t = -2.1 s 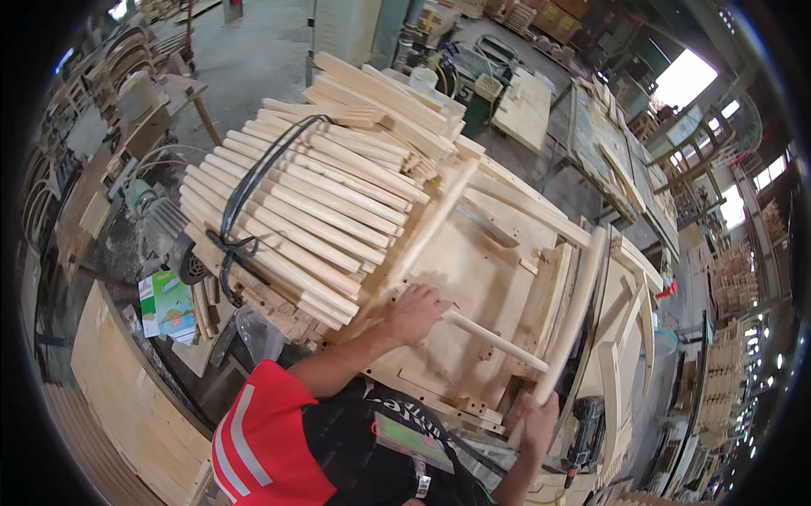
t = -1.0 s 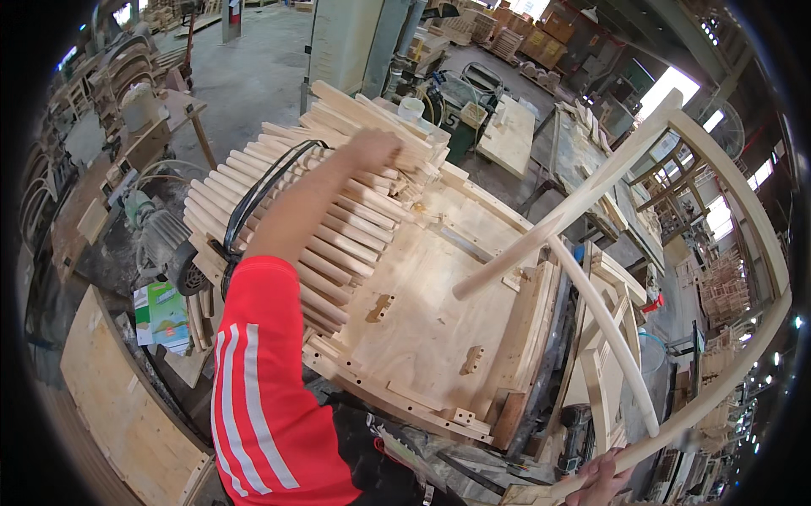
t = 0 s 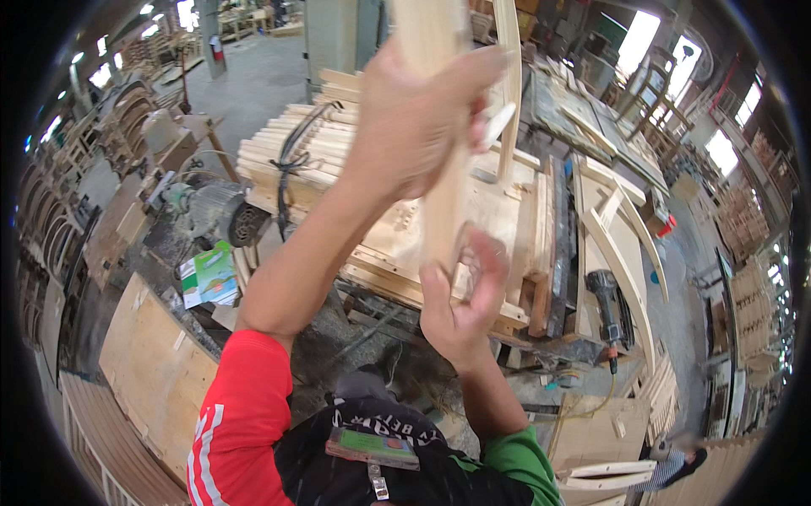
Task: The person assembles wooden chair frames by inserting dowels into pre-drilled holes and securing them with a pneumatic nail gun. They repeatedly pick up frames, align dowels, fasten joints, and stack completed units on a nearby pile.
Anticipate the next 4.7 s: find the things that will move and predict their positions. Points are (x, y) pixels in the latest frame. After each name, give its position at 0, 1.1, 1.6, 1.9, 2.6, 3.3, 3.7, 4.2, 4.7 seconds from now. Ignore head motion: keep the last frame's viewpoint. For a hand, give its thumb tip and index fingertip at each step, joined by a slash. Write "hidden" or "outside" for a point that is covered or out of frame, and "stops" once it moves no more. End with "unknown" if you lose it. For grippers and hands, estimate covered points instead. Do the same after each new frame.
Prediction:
wooden chair frame with round rung: (463, 120) (158, 305) (194, 410) (212, 412) (219, 416) stops
left hand: (497, 53)/(484, 69) (107, 400)/(115, 382) (170, 461)/(168, 460) (186, 462)/(184, 469) (195, 474)/(197, 479) (151, 441)/(152, 439) (160, 445)/(161, 444) outside outside
right hand: (437, 262)/(475, 228) (312, 361)/(325, 353) (282, 423)/(291, 418) (288, 418)/(299, 406) (216, 321)/(219, 313) (217, 327)/(224, 323) (210, 328)/(216, 324) (173, 378)/(174, 373) (142, 314)/(145, 313)

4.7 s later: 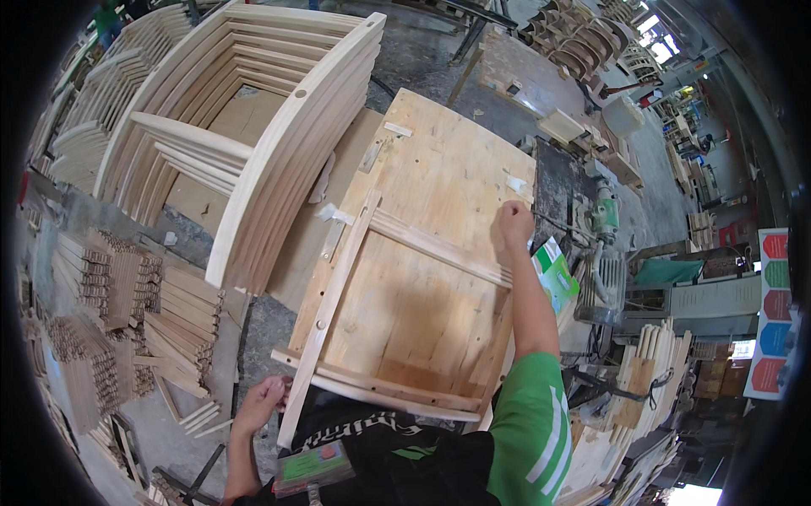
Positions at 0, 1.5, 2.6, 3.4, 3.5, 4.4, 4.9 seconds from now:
wooden chair frame with round rung: (408, 323) (390, 323) (386, 315) (420, 321) (422, 321) (251, 83) (204, 73)
left hand: (281, 383)/(290, 382) (305, 390)/(310, 393) (308, 381)/(313, 386) (302, 386)/(292, 383) (303, 385)/(293, 383) (120, 176)/(121, 159) (129, 131)/(128, 123)
right hand: (508, 202)/(505, 202) (480, 189)/(477, 189) (359, 182)/(360, 166) (474, 406)/(487, 400) (469, 409)/(479, 405) (387, 284)/(412, 264) (275, 156)/(302, 141)

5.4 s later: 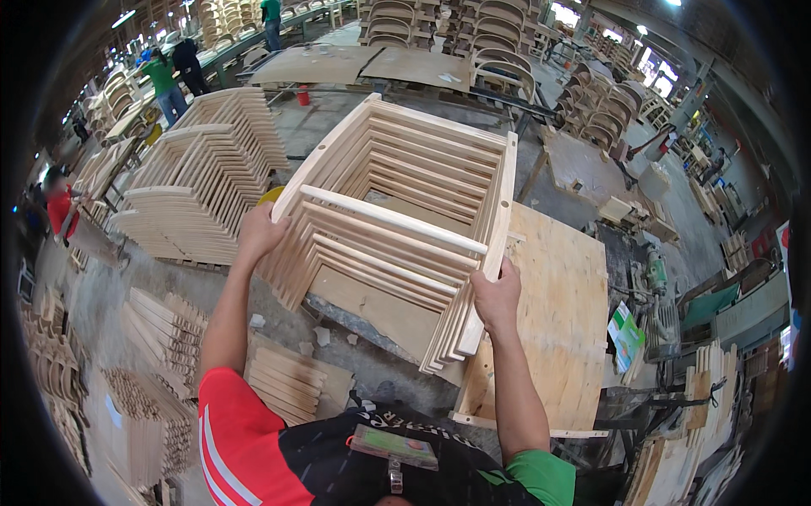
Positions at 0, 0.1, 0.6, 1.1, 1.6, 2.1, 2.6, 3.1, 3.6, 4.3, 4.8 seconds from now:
wooden chair frame with round rung: (408, 192) (414, 192) (421, 195) (548, 284) stops
left hand: (289, 217)/(279, 211) (294, 217)/(283, 211) (277, 221)/(267, 206) (475, 288)/(475, 269) (610, 482)/(614, 476) (630, 489)/(631, 485) (647, 472)/(645, 470) (658, 485)/(657, 483) (660, 505)/(658, 503) (679, 492)/(685, 481) (656, 463)/(651, 455)
right hand: (476, 272)/(485, 259) (479, 273)/(488, 261) (467, 275)/(490, 259) (513, 438)/(506, 438) outside outside unknown

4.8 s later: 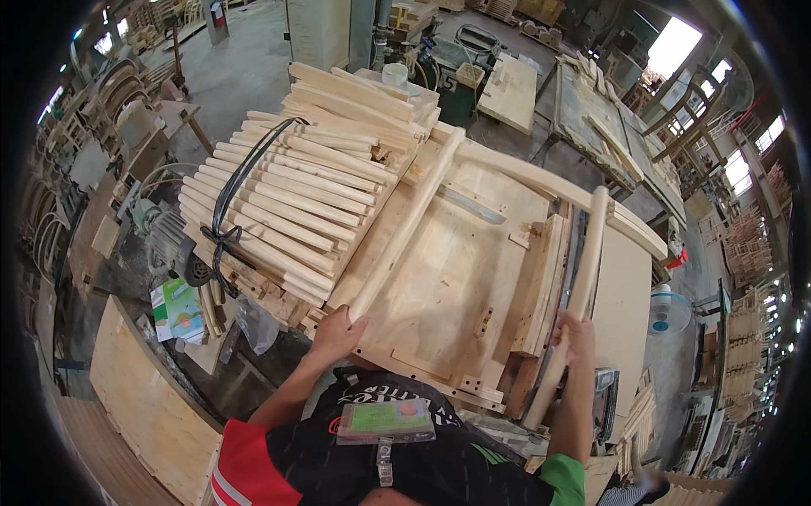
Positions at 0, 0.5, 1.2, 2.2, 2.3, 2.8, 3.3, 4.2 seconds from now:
wooden chair frame with curved posts: (494, 247) (449, 247) (447, 252) (443, 251) (443, 251) (443, 251) (443, 251) (470, 256)
round wooden dowel: hidden hidden hidden (285, 223) (291, 225) (400, 276) (439, 300) (432, 301)
left hand: (367, 321)/(351, 317) (339, 313)/(324, 294) (355, 326)/(347, 315) (379, 329)/(372, 320) (381, 325)/(375, 313) (385, 271)/(393, 269) (441, 296)/(447, 301) (404, 281)/(408, 290)
right hand: (561, 310)/(565, 314) (514, 294)/(518, 294) (497, 338)/(519, 319) (332, 247)/(339, 242) (341, 246)/(348, 243) (511, 296)/(501, 303) (501, 336)/(502, 329) (492, 342)/(511, 331)

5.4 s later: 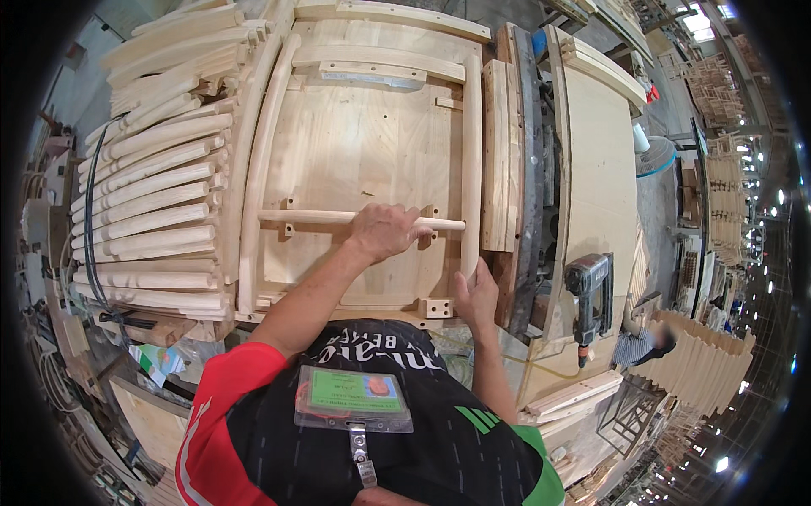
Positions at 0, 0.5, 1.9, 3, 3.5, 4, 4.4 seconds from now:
left hand: (428, 232)/(408, 222) (412, 227)/(390, 221) (409, 225)/(390, 217) (412, 197)/(397, 190) (395, 83)/(392, 42) (396, 87)/(394, 48) (401, 86)/(399, 46)
right hand: (460, 274)/(471, 258) (457, 274)/(471, 259) (389, 293)/(389, 292) (383, 292)/(385, 289) stops

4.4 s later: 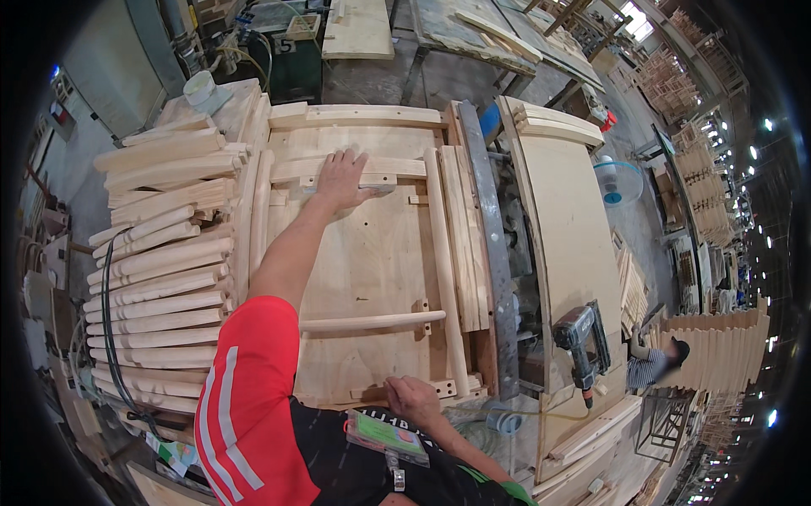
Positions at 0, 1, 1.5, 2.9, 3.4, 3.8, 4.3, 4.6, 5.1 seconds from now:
pneumatic nail gun: (582, 344) (581, 331) (479, 373) (373, 345) (314, 326) (313, 326) (416, 329) (554, 286) (613, 291)
left hand: (374, 190)/(366, 150) (448, 281)/(435, 267) (431, 365)/(459, 384) (327, 350)/(354, 350) (278, 347)/(304, 336) (278, 349)/(303, 335) (327, 361)/(318, 350) (307, 366)/(293, 354) (307, 371)/(295, 358)
right hand: (386, 386)/(389, 383) (569, 349)/(590, 322) (483, 406)/(486, 366) (398, 382)/(362, 347) (347, 349)/(308, 329) (344, 349)/(314, 331) (436, 368)/(406, 327) (545, 316)/(563, 268) (605, 268)/(606, 279)

